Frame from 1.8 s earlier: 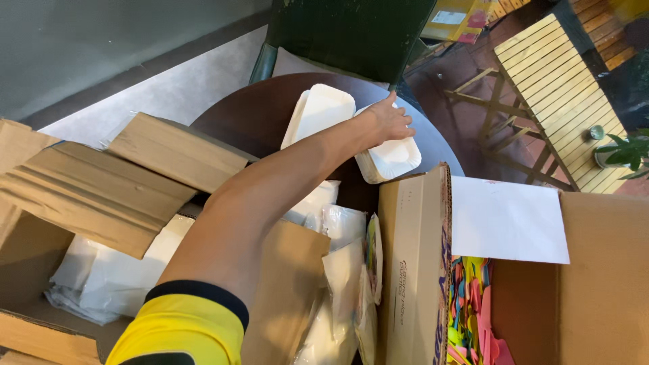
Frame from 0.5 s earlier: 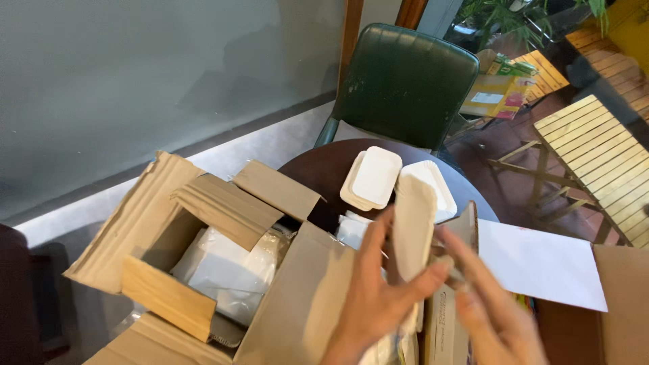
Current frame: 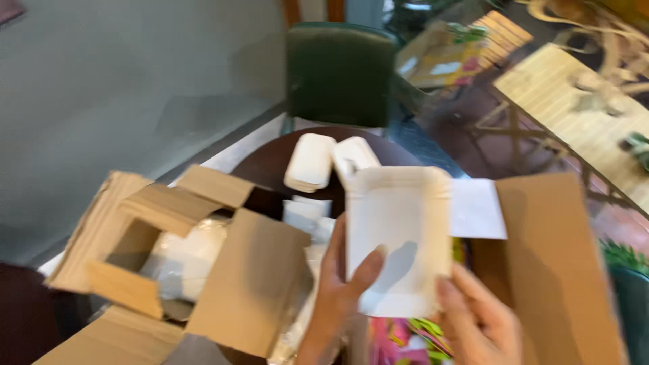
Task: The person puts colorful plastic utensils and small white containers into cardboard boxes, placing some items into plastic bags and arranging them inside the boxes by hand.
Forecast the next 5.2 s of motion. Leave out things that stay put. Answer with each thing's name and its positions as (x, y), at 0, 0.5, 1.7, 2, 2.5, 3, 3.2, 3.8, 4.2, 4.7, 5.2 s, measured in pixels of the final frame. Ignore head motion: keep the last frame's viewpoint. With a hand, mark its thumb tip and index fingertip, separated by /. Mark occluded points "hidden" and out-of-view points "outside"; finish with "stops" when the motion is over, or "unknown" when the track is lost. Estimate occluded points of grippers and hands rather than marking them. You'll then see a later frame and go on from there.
stack of white paper trays: (399, 241) (472, 286) (522, 304) (551, 313) (565, 318) (557, 317) (560, 305) (558, 317) stops
left hand: (378, 250)/(368, 215) (501, 278)/(432, 219) (572, 320)/(469, 226) (610, 331)/(494, 227) (636, 346)/(508, 230) (626, 345)/(500, 227) (612, 341)/(493, 230) (620, 348)/(495, 234) (622, 356)/(493, 234) (617, 358)/(491, 237) (618, 360)/(490, 237)
right hand: (441, 287)/(442, 260) (528, 352)/(498, 301) (595, 364)/(597, 333) outside/(580, 351) outside/(595, 358) outside/(598, 346) outside/(614, 355) outside/(588, 360) outside/(584, 363) outside outside

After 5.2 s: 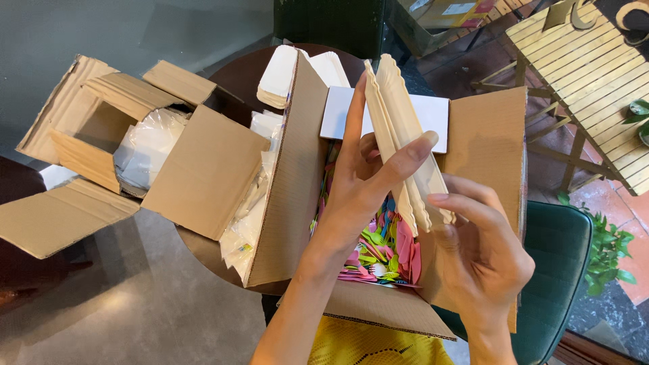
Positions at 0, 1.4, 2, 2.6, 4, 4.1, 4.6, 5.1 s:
stack of white paper trays: (405, 142) (403, 139) (403, 135) (401, 133) (203, 146) (205, 135) (200, 105) (197, 74)
small batch of white paper trays: hidden hidden hidden hidden hidden hidden (329, 79) (262, 8)
left hand: (420, 146)/(368, 73) (422, 141)/(371, 71) (419, 135)/(368, 70) (420, 137)/(371, 68) (202, 128)/(192, 115) (206, 119)/(192, 109) (197, 88)/(197, 80) (194, 60)/(190, 49)
right hand: (443, 225)/(436, 200) (430, 227)/(436, 193) (437, 217)/(438, 192) (430, 221)/(437, 192) (317, 78)/(350, 51) (309, 81)/(349, 49) (318, 90)/(349, 78) (245, 17)/(279, 3)

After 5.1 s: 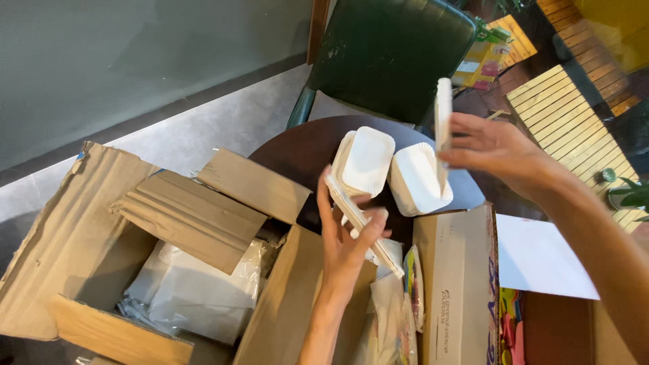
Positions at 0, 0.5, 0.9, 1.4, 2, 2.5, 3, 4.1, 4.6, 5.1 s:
stack of white paper trays: (363, 225) (357, 243) (347, 243) (352, 244) (410, 288) outside outside hidden (522, 343) (570, 364)
small batch of white paper trays: hidden hidden (422, 171) (422, 173) (479, 162) hidden hidden hidden hidden hidden
clear plastic bag with white napkin: hidden hidden hidden hidden hidden hidden hidden (193, 258) (222, 253) outside
left hand: (380, 219)/(328, 171) (342, 220)/(324, 181) (336, 219)/(318, 194) (336, 220)/(325, 197) (397, 241)/(353, 185) outside outside (264, 252)/(233, 243) (243, 269)/(239, 264) outside
right hand: (446, 156)/(445, 118) (418, 152)/(406, 157) (405, 191)/(441, 151) (409, 185)/(440, 155) (468, 221)/(478, 158) outside outside unknown

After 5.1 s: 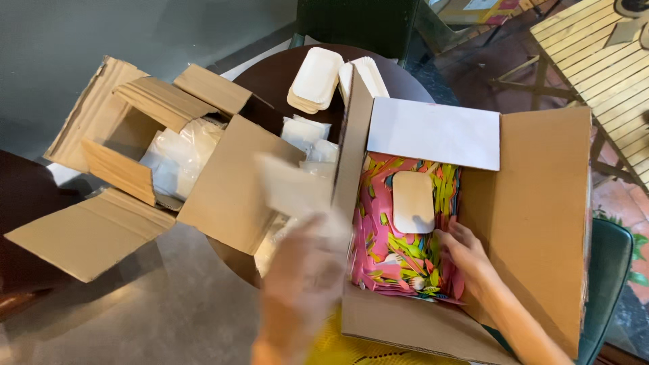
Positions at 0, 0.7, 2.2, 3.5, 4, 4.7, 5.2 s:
clear plastic bag with white napkin: (302, 198) (479, 261) (463, 291) (457, 361) (486, 331) (452, 295) (454, 294)
left hand: (338, 251)/(335, 255) (443, 278)/(418, 237) (430, 267)/(433, 274) (452, 314)/(445, 310) (481, 317)/(463, 320) (454, 301)/(420, 325) (452, 307)/(446, 298)
right hand: (437, 231)/(445, 224) (509, 285)/(499, 270) (510, 301)/(505, 313) (539, 321)/(527, 326) (535, 244)/(518, 238) (509, 257)/(508, 259) (464, 264)/(465, 263)

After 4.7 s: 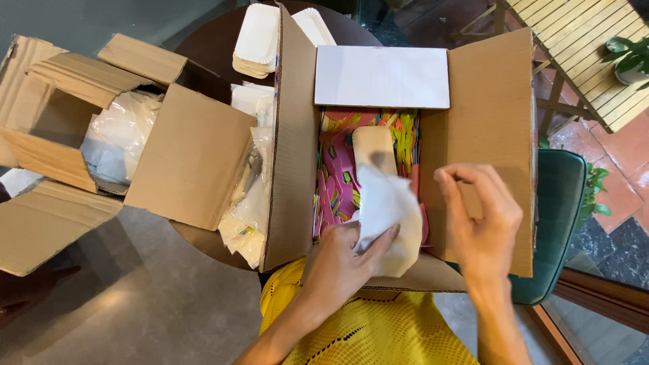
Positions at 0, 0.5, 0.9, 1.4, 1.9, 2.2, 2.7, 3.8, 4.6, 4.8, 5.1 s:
clear plastic bag with white napkin: (388, 221) (388, 218) (405, 233) (405, 243) (389, 223) (383, 226) (401, 235) (376, 207) (387, 173) (378, 177) (381, 157)
left hand: (395, 230)/(365, 258) (392, 235)/(388, 229) (396, 250)/(393, 264) (391, 249)/(389, 258) (384, 227)/(382, 242) (373, 238)/(378, 231) (391, 253)/(347, 266) (387, 247)/(371, 245) (340, 175)/(377, 177) (337, 149)/(401, 141) (345, 140)/(413, 152)
right hand: (440, 176)/(440, 178) (402, 191)/(401, 190) (431, 171)/(421, 176) (453, 183)/(435, 162) (409, 194)/(409, 186) (444, 181)/(441, 180) (496, 142)/(485, 142) (384, 194)/(377, 185) (418, 222)/(427, 216) (387, 238)/(387, 226) (378, 232)/(377, 206)

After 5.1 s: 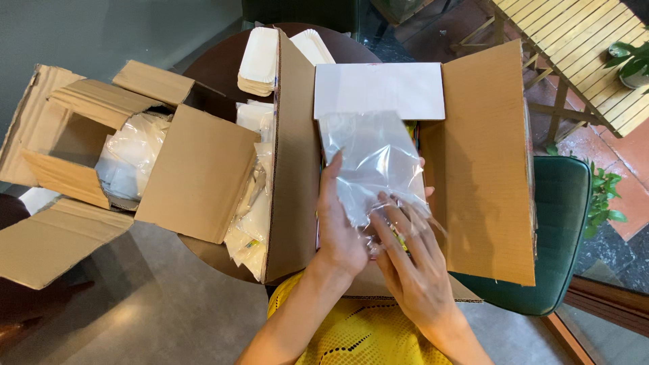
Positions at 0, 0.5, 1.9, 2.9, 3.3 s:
clear plastic bag with white napkin: (375, 170) (422, 151) (425, 172) (325, 189) (271, 154)
left hand: (340, 155)/(407, 164) (413, 214)/(401, 163) (400, 222)/(403, 212) (274, 134)/(309, 116) (202, 113)/(249, 103)
right hand: (376, 243)/(373, 217) (420, 214)/(416, 182) (392, 183)/(378, 178) (368, 275)/(331, 237) (380, 172)/(391, 171)

